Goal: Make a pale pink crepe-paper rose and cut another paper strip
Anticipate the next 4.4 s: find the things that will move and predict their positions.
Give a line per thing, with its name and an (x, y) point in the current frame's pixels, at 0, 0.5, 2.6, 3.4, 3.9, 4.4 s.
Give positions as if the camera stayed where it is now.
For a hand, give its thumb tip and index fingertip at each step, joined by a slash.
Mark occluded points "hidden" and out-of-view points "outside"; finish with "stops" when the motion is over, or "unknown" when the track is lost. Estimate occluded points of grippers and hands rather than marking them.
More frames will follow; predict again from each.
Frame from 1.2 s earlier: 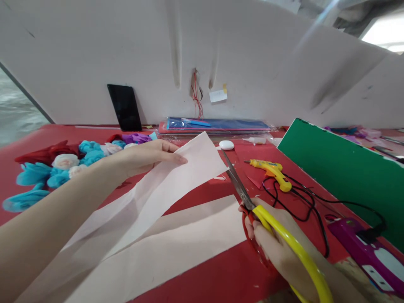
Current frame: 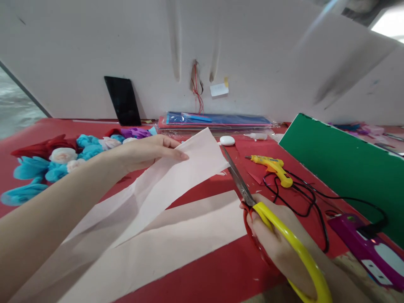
scissors with yellow and red handles: (258, 211) (263, 204) (189, 175) stops
pale pink crepe-paper strip: (153, 194) (153, 192) (197, 186) (209, 196) (198, 200) (195, 195)
left hand: (190, 159)/(188, 161) (189, 159)/(188, 160) (116, 221)/(94, 229) (118, 220)/(116, 222) (142, 226)/(153, 208) (145, 211)/(161, 195)
right hand: (253, 209)/(242, 207) (252, 198)/(250, 208) (294, 121)/(289, 123) (287, 139)/(279, 139) (183, 236)/(171, 205) (155, 249)/(158, 206)

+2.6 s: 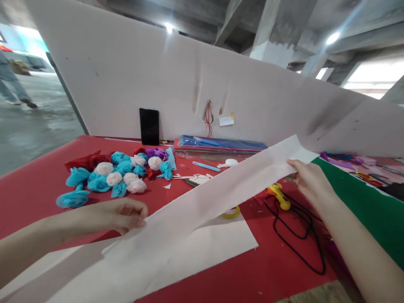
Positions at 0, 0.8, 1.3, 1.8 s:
pale pink crepe-paper strip: (211, 200) (222, 208) (212, 211) (210, 208)
left hand: (151, 223)/(134, 229) (156, 221)/(152, 224) (172, 228)/(179, 214) (175, 216)/(182, 205)
right hand: (285, 153)/(282, 154) (280, 167)/(275, 166) (200, 241)/(190, 215) (178, 251)/(179, 215)

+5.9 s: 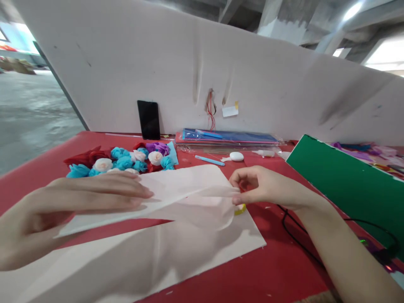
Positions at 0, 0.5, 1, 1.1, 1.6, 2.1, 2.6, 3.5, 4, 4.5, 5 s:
pale pink crepe-paper strip: (183, 195) (205, 180) (212, 188) (214, 185) (213, 175) (215, 214) (228, 208) (213, 209) (230, 193) (211, 204) (214, 196)
right hand: (227, 201)/(240, 194) (243, 167)/(242, 175) (241, 180)/(239, 190) (245, 180)/(244, 191) (244, 159)/(242, 168) (256, 161)/(257, 171) (265, 151)/(264, 158) (243, 160)/(239, 160) (267, 137)/(264, 138) (221, 175)/(222, 171) (234, 160)/(237, 161)

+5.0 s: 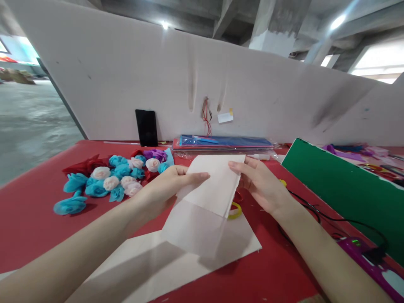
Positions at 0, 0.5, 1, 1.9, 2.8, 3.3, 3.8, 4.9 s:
pale pink crepe-paper strip: (207, 200) (205, 189) (215, 179) (214, 200) (172, 145) (181, 156) (194, 164) (214, 186)
left hand: (212, 176)/(205, 190) (208, 175)/(210, 166) (195, 178)/(217, 169) (190, 154)/(176, 173) (163, 126)/(167, 127) (163, 133)/(172, 133) (169, 123)/(190, 136) unknown
right hand: (225, 166)/(229, 166) (221, 171)/(222, 170) (231, 157)/(239, 170) (226, 166)/(223, 171) (197, 191)/(198, 179) (199, 191)/(201, 173) (208, 180)/(208, 182) (222, 169)/(222, 169)

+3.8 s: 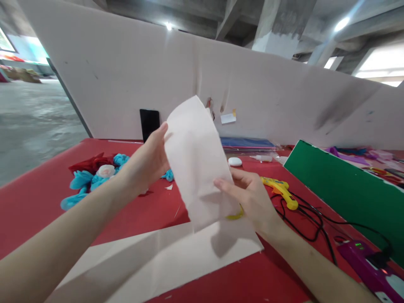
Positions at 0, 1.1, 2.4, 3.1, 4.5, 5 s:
pale pink crepe-paper strip: (199, 164) (218, 186) (222, 196) (224, 194) (227, 199) (227, 199)
right hand: (213, 180)/(212, 181) (227, 169)/(227, 170) (231, 167)/(229, 163) (244, 162)/(250, 156) (255, 157)/(269, 147) (253, 160)/(270, 149)

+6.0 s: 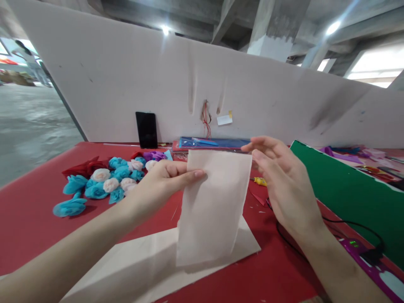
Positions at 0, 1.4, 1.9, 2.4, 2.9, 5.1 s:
pale pink crepe-paper strip: (213, 207) (234, 175) (239, 149) (233, 151) (234, 150) (232, 140)
left hand: (207, 174)/(205, 189) (198, 201)/(190, 202) (191, 152)/(191, 159) (174, 143)/(176, 144) (188, 155)/(184, 151) (173, 148)/(172, 125)
right hand: (251, 152)/(250, 146) (278, 138)/(280, 139) (288, 135)/(290, 136) (278, 137)/(281, 141) (278, 139)/(280, 142) (286, 134)/(288, 141)

